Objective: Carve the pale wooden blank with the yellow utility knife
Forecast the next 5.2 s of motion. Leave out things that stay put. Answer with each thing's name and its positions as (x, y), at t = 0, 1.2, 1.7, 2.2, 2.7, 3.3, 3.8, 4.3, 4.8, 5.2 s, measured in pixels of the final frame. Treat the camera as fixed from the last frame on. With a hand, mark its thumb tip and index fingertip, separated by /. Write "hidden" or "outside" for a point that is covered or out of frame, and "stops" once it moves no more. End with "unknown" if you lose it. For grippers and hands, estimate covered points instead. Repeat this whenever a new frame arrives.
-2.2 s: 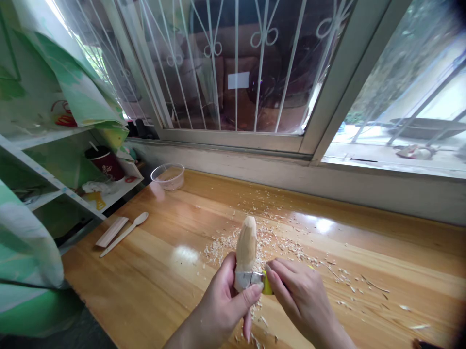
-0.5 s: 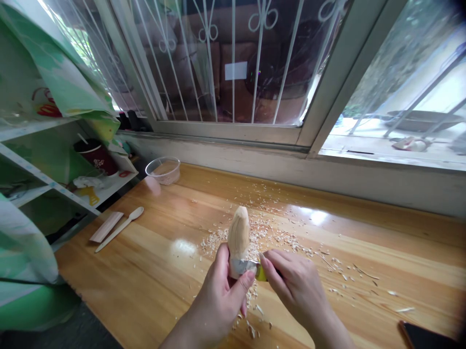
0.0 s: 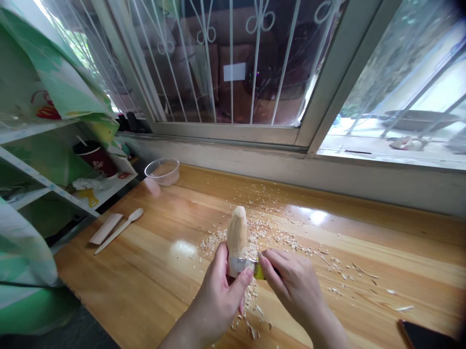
pale wooden blank: (237, 239) (238, 241) (246, 253) (232, 244) (226, 258) (234, 255) stops
yellow and black utility knife: (258, 270) (261, 273) (279, 258) (262, 266) (258, 263) (260, 271) stops
left hand: (251, 265)/(245, 259) (259, 275)/(249, 255) (246, 261)/(242, 267) (225, 240)/(230, 234) (233, 253)/(236, 249) (241, 265)/(242, 255) (243, 261)/(245, 259) (248, 264)/(246, 263) (251, 262)/(246, 269) (249, 265)/(244, 258)
right hand: (261, 259)/(270, 280) (257, 258)/(270, 280) (274, 240)/(262, 241) (247, 246)/(246, 252) (250, 264)/(254, 273) (249, 282)/(258, 272) (248, 274)/(258, 271) (249, 274)/(259, 271) (250, 275)/(261, 271) (251, 278)/(260, 275)

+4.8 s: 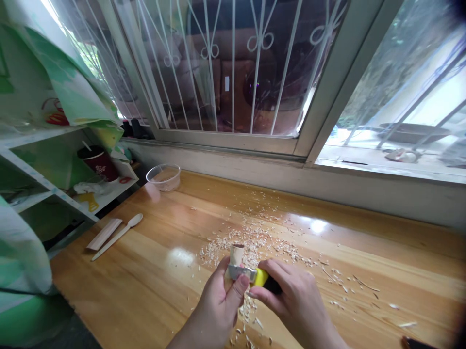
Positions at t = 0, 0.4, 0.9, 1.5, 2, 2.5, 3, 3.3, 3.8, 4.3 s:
pale wooden blank: (234, 263) (234, 263) (240, 265) (242, 265) (240, 272) (237, 265) (238, 261) (237, 260) (239, 272) (249, 283)
yellow and black utility knife: (263, 279) (262, 281) (267, 279) (268, 282) (272, 274) (263, 283) (264, 280) (264, 280) (285, 265) (278, 271)
left hand: (251, 272)/(246, 278) (249, 275)/(244, 268) (251, 276)/(243, 267) (254, 281)/(246, 270) (254, 278)/(248, 268) (247, 274)/(243, 252) (244, 272)/(238, 252) (245, 270)/(240, 254) (255, 276)/(250, 267) (262, 292)/(256, 296)
right hand: (250, 285)/(261, 281) (250, 288)/(260, 285) (255, 283)/(263, 280) (256, 290)/(265, 288) (264, 274)/(270, 283) (251, 288)/(262, 292) (255, 284)/(263, 286) (254, 283)/(262, 289) (277, 266)/(277, 276) (260, 276)/(253, 265)

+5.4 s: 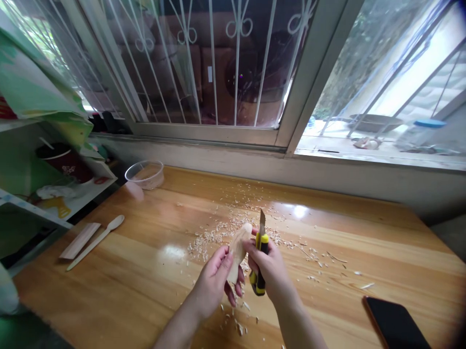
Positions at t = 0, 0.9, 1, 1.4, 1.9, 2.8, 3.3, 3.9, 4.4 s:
pale wooden blank: (239, 251) (224, 238) (225, 241) (229, 240) (226, 236) (223, 237) (217, 235) (225, 236) (226, 238)
yellow and black utility knife: (261, 252) (249, 268) (247, 272) (249, 269) (249, 268) (251, 264) (257, 255) (254, 263) (256, 265)
left hand: (237, 252)/(240, 261) (236, 273)/(233, 252) (233, 275)/(231, 248) (233, 268)/(231, 252) (233, 266)/(231, 255) (233, 261)/(227, 254) (234, 259)/(224, 254) (234, 260)/(228, 253) (233, 263)/(230, 256)
right hand: (244, 238)/(246, 234) (239, 275)/(251, 279) (237, 281)/(249, 283) (236, 272)/(246, 274) (237, 273)/(248, 276) (237, 267)/(250, 268) (246, 258)/(255, 261) (243, 268)/(254, 269) (243, 272)/(256, 272)

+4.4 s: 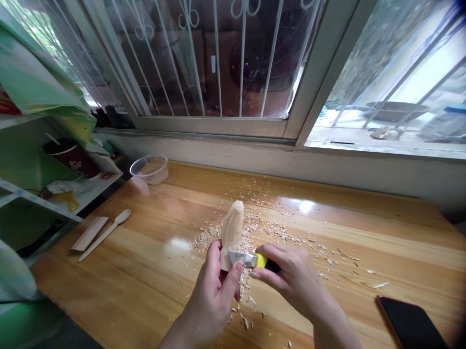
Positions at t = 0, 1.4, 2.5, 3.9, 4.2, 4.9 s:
pale wooden blank: (232, 234) (234, 229) (240, 258) (235, 243) stops
yellow and black utility knife: (263, 262) (258, 257) (275, 249) (256, 258) (255, 259) (258, 255)
left hand: (239, 260)/(235, 252) (236, 251)/(235, 253) (237, 251)/(229, 255) (237, 256)/(239, 258) unknown
right hand: (249, 270)/(263, 269) (244, 266)/(259, 264) (254, 249)/(256, 250) (246, 269)/(257, 260) (246, 269)/(256, 260) (249, 266)/(260, 258)

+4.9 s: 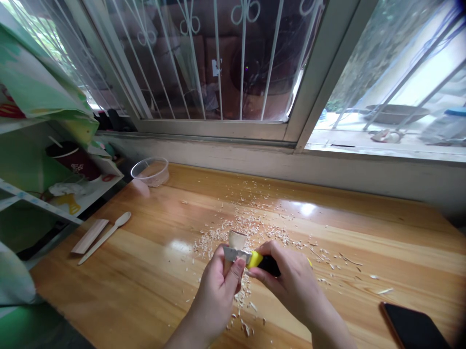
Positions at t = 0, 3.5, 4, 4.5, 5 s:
left hand: (242, 256)/(238, 265) (240, 252)/(242, 245) (239, 249)/(241, 252) unknown

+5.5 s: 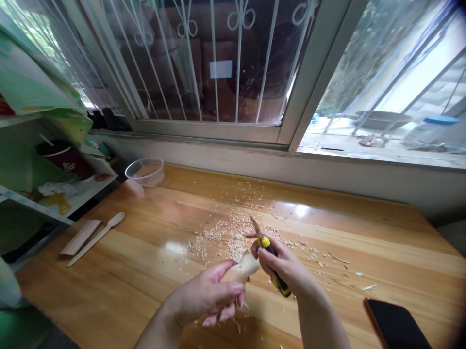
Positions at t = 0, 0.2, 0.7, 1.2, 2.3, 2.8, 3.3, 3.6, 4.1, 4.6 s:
pale wooden blank: (238, 272) (231, 277) (238, 227) (251, 253) (233, 238) (234, 236) (233, 234) (235, 236) (234, 235) (229, 232)
yellow and black utility knife: (269, 252) (265, 254) (254, 248) (275, 246) (263, 265) (259, 264) (258, 266) (256, 263) (255, 263) (253, 258)
left hand: (246, 284)/(246, 278) (229, 260)/(242, 262) (239, 236)/(243, 235) (241, 246)/(253, 260) (249, 266)/(241, 248) (246, 265)/(241, 253) (249, 265)/(242, 251) (245, 262)/(239, 256) (244, 262)/(237, 256) (242, 253)/(235, 252)
right hand: (257, 250)/(250, 242) (249, 259)/(247, 255) (238, 250)/(247, 249) (256, 234)/(258, 226) (251, 272)/(258, 273) (246, 274)/(251, 270) (246, 277)/(250, 273) (243, 270)/(248, 268) (244, 270)/(248, 270) (242, 267)/(249, 265)

